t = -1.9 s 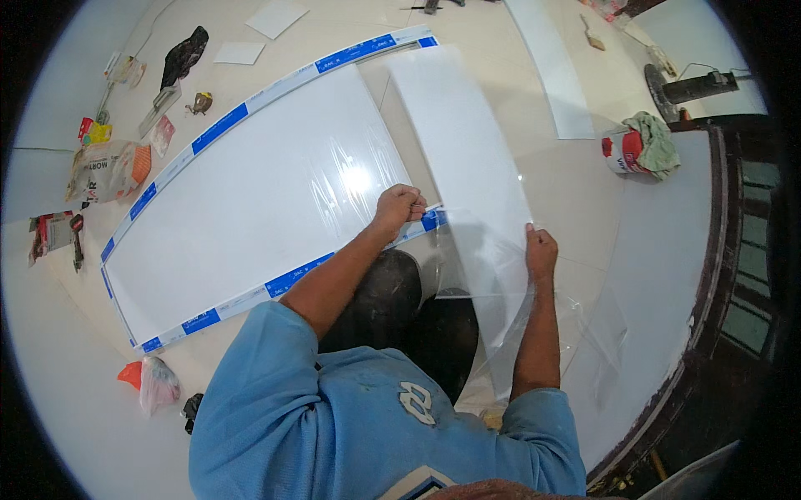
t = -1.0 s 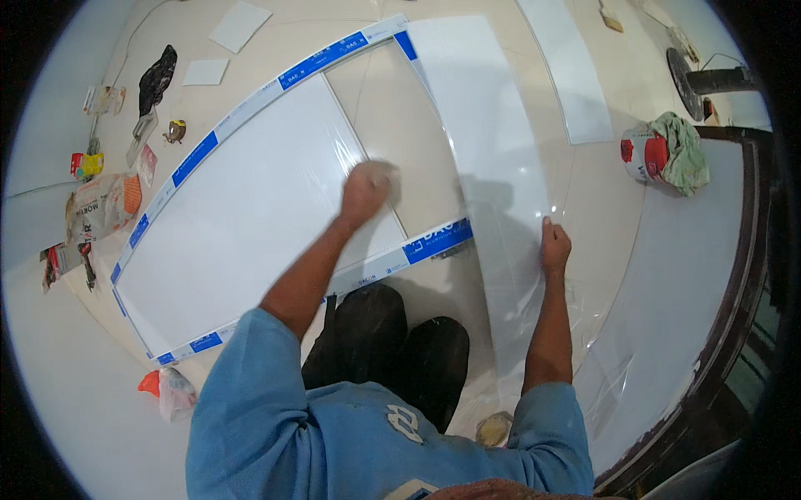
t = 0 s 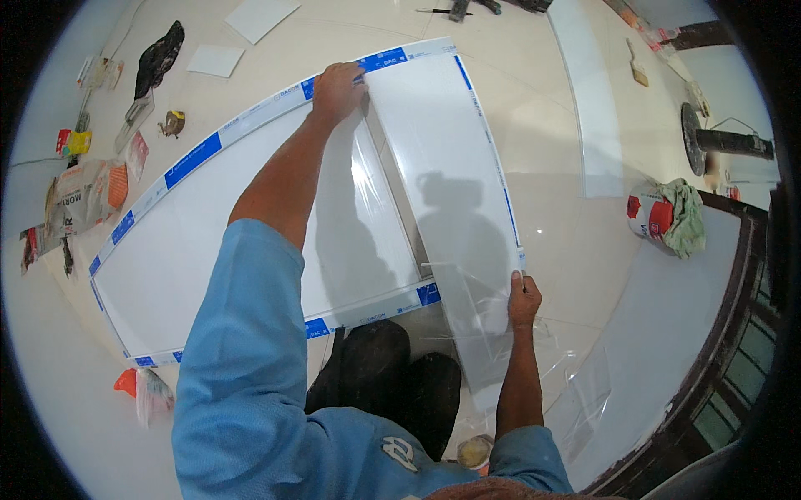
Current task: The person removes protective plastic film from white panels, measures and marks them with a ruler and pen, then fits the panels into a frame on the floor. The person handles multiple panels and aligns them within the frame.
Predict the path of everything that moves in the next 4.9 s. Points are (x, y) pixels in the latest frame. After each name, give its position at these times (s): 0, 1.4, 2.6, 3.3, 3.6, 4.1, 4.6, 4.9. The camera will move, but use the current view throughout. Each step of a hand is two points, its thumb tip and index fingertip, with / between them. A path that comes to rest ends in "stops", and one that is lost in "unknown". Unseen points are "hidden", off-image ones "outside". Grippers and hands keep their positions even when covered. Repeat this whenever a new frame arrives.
long white panel: (458, 206) (440, 212) (541, 257) (502, 267) (454, 286) (295, 271) (350, 293) (492, 359)
clear plastic film: (513, 344) (508, 346) (539, 363) (519, 386) (509, 393) (513, 392) (550, 461) (550, 461)
left hand: (365, 89)/(360, 72) (351, 108)/(340, 63) (403, 257)/(414, 233) (475, 282)/(475, 279) (420, 280)/(431, 274) (176, 288)/(197, 257) (220, 287)/(249, 253) (436, 310)/(455, 282)
right hand: (514, 275)/(514, 286) (509, 280)/(509, 291) (568, 302)/(559, 315) (542, 322)/(535, 322) (519, 348)/(524, 351) (568, 385)/(570, 387) (548, 422)/(562, 404) (526, 415)/(536, 406)

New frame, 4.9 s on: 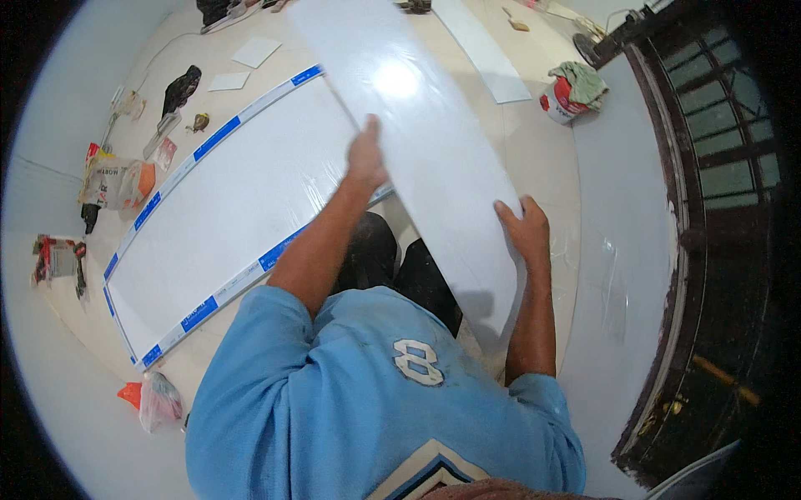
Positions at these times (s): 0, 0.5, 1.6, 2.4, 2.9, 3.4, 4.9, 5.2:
long white panel: (432, 150) (481, 178) (449, 147) (487, 175) (502, 163) (495, 127) outside outside
left hand: (374, 114)/(389, 120) (410, 184)/(414, 192) (392, 245)/(387, 222) (376, 252)/(373, 229) (350, 236)/(350, 213) (444, 181)/(450, 138) (444, 44)/(432, 65) outside/(341, 11)
right hand: (499, 205)/(512, 210) (526, 232)/(539, 254) (511, 206)/(515, 226) (527, 212)/(534, 234) (535, 192)/(541, 208) (536, 157)/(542, 176) outside outside

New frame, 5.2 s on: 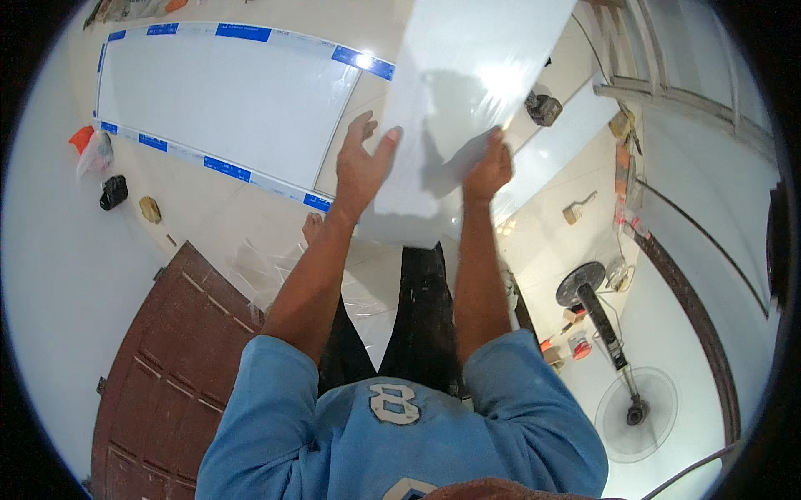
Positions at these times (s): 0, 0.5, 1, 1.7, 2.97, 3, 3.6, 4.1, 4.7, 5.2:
long white panel: (457, 87) (394, 167) (383, 174) (353, 144) (265, 158) (262, 159) (294, 138) (390, 147) (386, 122) (395, 112)
left hand: (393, 134)/(377, 123) (321, 226)/(310, 228) (348, 212)/(340, 212) (296, 237)/(300, 232) (270, 208)/(282, 224) (268, 211)/(281, 227) (277, 200)/(280, 207) (328, 215)/(312, 220) (336, 197)/(321, 200) (337, 198)/(320, 197)
right hand: (494, 131)/(483, 147) (494, 92)/(507, 90) (435, 109)/(428, 111) (430, 58)/(424, 59) (288, 126)/(285, 134) (282, 133)/(280, 141) (335, 107)/(334, 116) (444, 96)/(441, 99) (450, 56)/(452, 57) (472, 51)/(475, 50)

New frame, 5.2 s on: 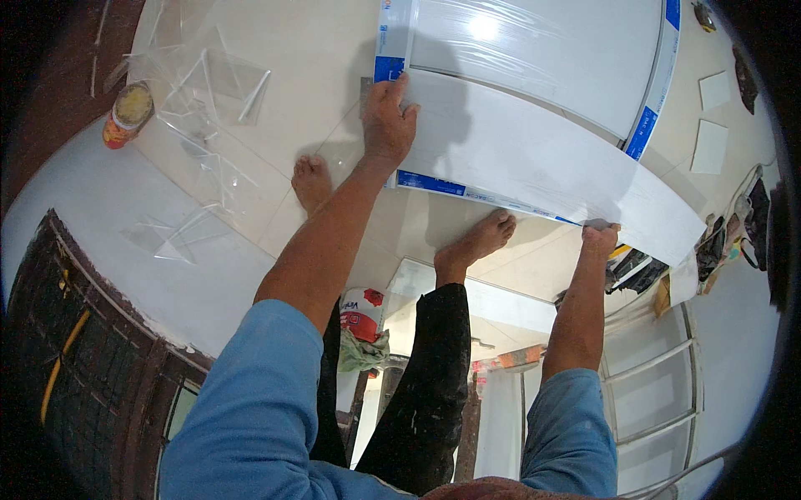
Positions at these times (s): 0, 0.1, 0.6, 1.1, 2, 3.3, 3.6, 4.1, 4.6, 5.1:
long white panel: (551, 160) (567, 167) (563, 163) (550, 163) (581, 169) (561, 151) (562, 144) (559, 118) (577, 156) (583, 151)
left hand: (412, 108)/(403, 76) (427, 107)/(418, 77) (423, 106)/(414, 77) (393, 103)/(386, 71) (394, 101)/(396, 64) (381, 88)/(384, 55) (378, 81)/(372, 48) (381, 75)/(377, 41) (399, 86)/(394, 52) (413, 88)/(409, 54)
right hand: (608, 219)/(605, 216) (619, 233)/(617, 230) (619, 224)/(619, 220) (603, 206)/(590, 205) (634, 156)/(647, 145) (618, 262)/(615, 266) (602, 250)/(600, 260) (606, 245)/(601, 259) (587, 276)/(582, 278) (591, 284)/(597, 286)

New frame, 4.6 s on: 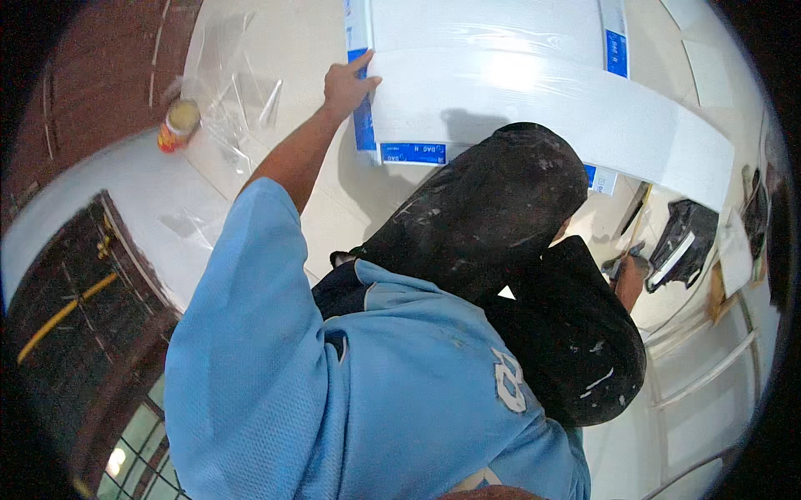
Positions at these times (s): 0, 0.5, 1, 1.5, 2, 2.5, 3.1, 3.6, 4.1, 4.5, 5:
long white panel: (563, 110) (556, 92) (553, 89) (560, 92) (559, 103) (561, 97) (554, 92) (562, 91) stops
left hand: (372, 83)/(364, 58) (382, 80)/(373, 54) (379, 78)/(349, 64) (378, 85)/(356, 97) (363, 90)/(349, 102) (381, 91)/(360, 71) (386, 86)/(373, 72) (395, 84)/(380, 67) (388, 86)/(378, 72) stops
right hand: (622, 253)/(618, 259) (628, 263)/(637, 265) (618, 208)/(633, 201) (601, 182)/(604, 184) (603, 158)/(606, 183) (614, 161)/(617, 192) (620, 159)/(621, 186) (624, 180)/(633, 183) (623, 165)/(625, 180) (649, 172)/(637, 177) (647, 173)/(636, 177)

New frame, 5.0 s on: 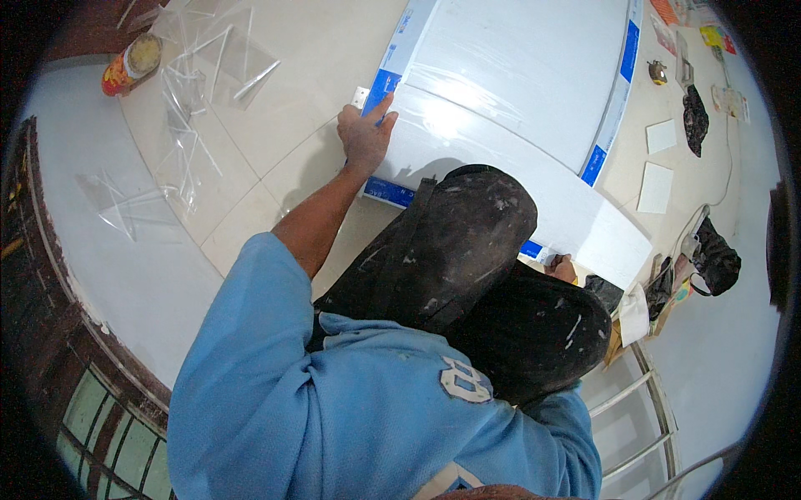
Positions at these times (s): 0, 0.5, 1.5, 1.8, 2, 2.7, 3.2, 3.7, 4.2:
long white panel: (532, 176) (532, 177) (546, 202) (545, 198) (544, 198) (541, 198) (563, 209) (574, 219) (574, 219)
black pen: (545, 279) (545, 279) (545, 279) (545, 279) (545, 279) (545, 279) (545, 279) (553, 267) (515, 284)
left hand: (393, 118)/(388, 98) (391, 122)/(386, 100) (371, 110)/(364, 92) (363, 108)/(357, 89) (358, 107)/(353, 88) (359, 104)/(352, 85) (536, 210)/(560, 200) (515, 195)/(550, 195) (525, 196)/(551, 195)
right hand: (568, 252)/(558, 254) (568, 251)/(556, 253) (540, 235)/(543, 248) (539, 235)/(540, 249) (540, 235)/(541, 249) (536, 230)/(540, 243) (535, 230)/(542, 242) (544, 262)/(544, 272) (525, 271)/(520, 271)

